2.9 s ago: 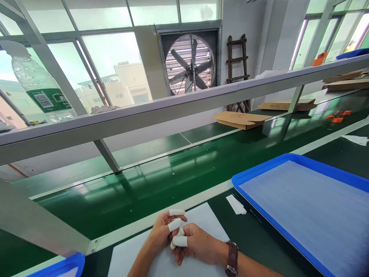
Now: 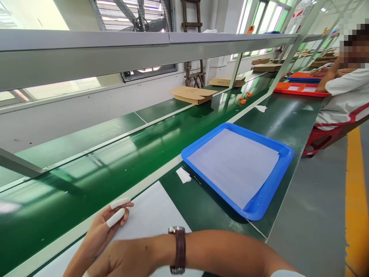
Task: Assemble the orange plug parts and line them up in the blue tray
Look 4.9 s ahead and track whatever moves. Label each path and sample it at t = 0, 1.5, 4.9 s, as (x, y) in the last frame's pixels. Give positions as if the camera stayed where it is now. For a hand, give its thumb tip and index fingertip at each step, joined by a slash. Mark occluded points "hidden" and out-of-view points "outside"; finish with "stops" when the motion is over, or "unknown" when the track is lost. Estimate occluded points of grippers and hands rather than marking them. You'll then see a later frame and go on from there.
left hand: (126, 212)/(130, 202) (114, 214)/(115, 210) (120, 240)/(120, 232)
right hand: outside (123, 229)/(122, 236) (118, 227)/(116, 230)

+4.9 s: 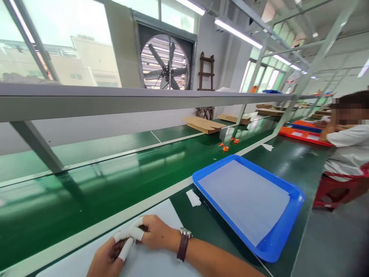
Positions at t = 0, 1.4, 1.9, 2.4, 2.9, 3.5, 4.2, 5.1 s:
orange plug part: (225, 148) (225, 148) (225, 148) (225, 148) (225, 148) (225, 148) (225, 148) (179, 168)
right hand: (132, 235)/(128, 239) (135, 240)/(134, 243) (135, 233)/(136, 236) (132, 235)/(131, 231) (130, 239)/(128, 236) (135, 237)/(128, 237) (134, 238)/(126, 237) (179, 170)/(181, 166)

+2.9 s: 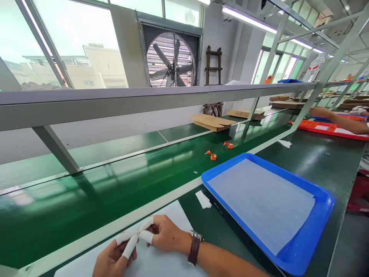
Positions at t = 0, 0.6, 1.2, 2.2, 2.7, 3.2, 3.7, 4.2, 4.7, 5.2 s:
orange plug part: (213, 156) (213, 156) (213, 156) (186, 170) (198, 155) (184, 181) outside hidden hidden outside
orange plug part: (229, 145) (229, 145) (229, 145) (229, 145) (202, 152) (182, 183) (145, 240) (142, 229) (164, 226) (164, 226)
right hand: (140, 240)/(138, 237) (144, 238)/(138, 238) (144, 239)/(136, 238) (187, 170)/(189, 166) (201, 159)/(202, 156) unknown

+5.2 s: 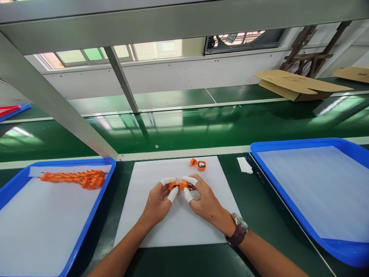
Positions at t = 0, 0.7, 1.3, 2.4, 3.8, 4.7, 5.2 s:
orange plug part: (178, 185) (182, 186) (181, 186) (186, 185) (189, 186) (186, 190) (41, 192)
left hand: (177, 189)/(176, 180) (178, 194)/(178, 181) (179, 194)/(180, 185) (182, 195)/(181, 181) (181, 197)/(183, 182) (182, 197)/(184, 183) (67, 189)/(52, 182)
right hand: (188, 190)/(181, 180) (187, 191)/(182, 183) (186, 193)/(180, 187) (189, 181)/(185, 178) (190, 188)/(184, 178) (189, 186)/(183, 180) (186, 191)/(181, 186)

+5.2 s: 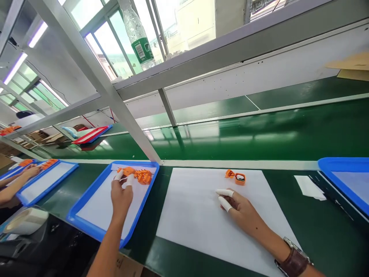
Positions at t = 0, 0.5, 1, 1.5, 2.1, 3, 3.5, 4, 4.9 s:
orange plug part: (126, 174) (135, 180) hidden hidden hidden hidden hidden hidden hidden
orange plug part: (238, 178) (238, 178) (238, 175) (219, 184) (215, 194) (215, 194) (214, 201) (216, 202) (215, 203)
left hand: (134, 177)/(127, 171) (137, 184)/(137, 179) (168, 179)/(167, 170) (226, 188)/(228, 183) (209, 196)/(219, 191) (213, 200)/(215, 185) (215, 204)/(213, 192) stops
right hand: (221, 199)/(216, 193) (221, 200)/(214, 194) (243, 183)/(243, 167) (226, 198)/(229, 175) (221, 200)/(219, 190) (224, 197)/(220, 188) (223, 204)/(215, 197) (220, 202)/(217, 194) (220, 203)/(216, 196)

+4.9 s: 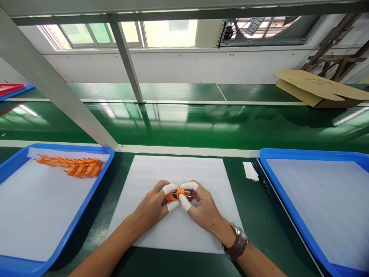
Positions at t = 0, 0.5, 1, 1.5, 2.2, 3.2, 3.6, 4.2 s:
orange plug part: (178, 194) (176, 195) (175, 193) (176, 194) (176, 194) (171, 184) (52, 181) (59, 179)
left hand: (176, 201)/(177, 189) (177, 202)/(176, 189) (177, 199)/(177, 188) (175, 201)/(177, 188) (176, 200)/(179, 188) (173, 191)/(173, 178) (75, 179)/(53, 165) (65, 183)/(57, 174)
right hand: (183, 197)/(179, 191) (183, 198)/(177, 191) (182, 197)/(176, 191) (182, 198)/(177, 192) (182, 198)/(177, 192) (185, 198)/(177, 187) (184, 207)/(170, 203) (183, 207)/(170, 202)

